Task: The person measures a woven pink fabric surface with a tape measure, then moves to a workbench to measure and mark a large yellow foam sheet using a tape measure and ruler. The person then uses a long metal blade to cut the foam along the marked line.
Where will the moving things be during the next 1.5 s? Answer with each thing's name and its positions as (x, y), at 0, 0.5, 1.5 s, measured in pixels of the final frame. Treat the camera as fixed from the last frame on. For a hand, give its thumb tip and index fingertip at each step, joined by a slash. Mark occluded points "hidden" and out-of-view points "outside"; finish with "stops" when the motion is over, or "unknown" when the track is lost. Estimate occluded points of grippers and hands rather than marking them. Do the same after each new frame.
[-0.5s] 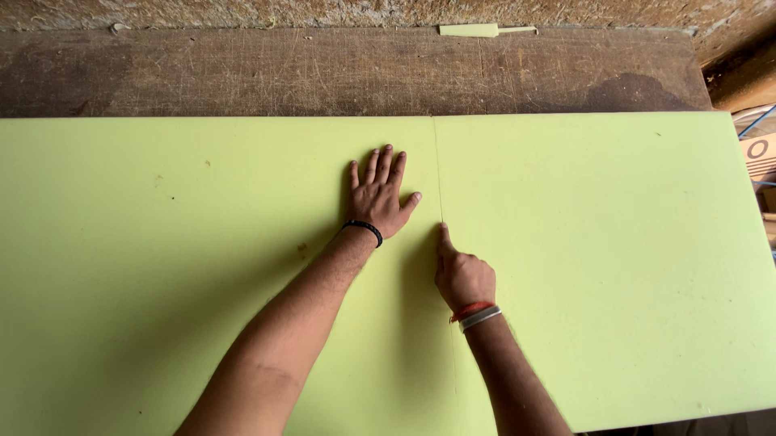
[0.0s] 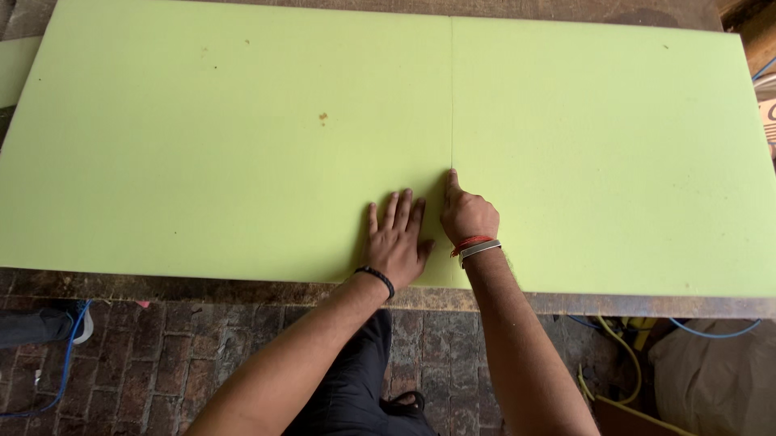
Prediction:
long thin metal blade: (452, 162) (447, 285) (458, 85)
left hand: (427, 241)/(415, 200) (428, 211)/(415, 172) (423, 134)/(409, 95)
right hand: (449, 193)/(451, 170) (447, 335)/(454, 305) (455, 153)/(473, 121)

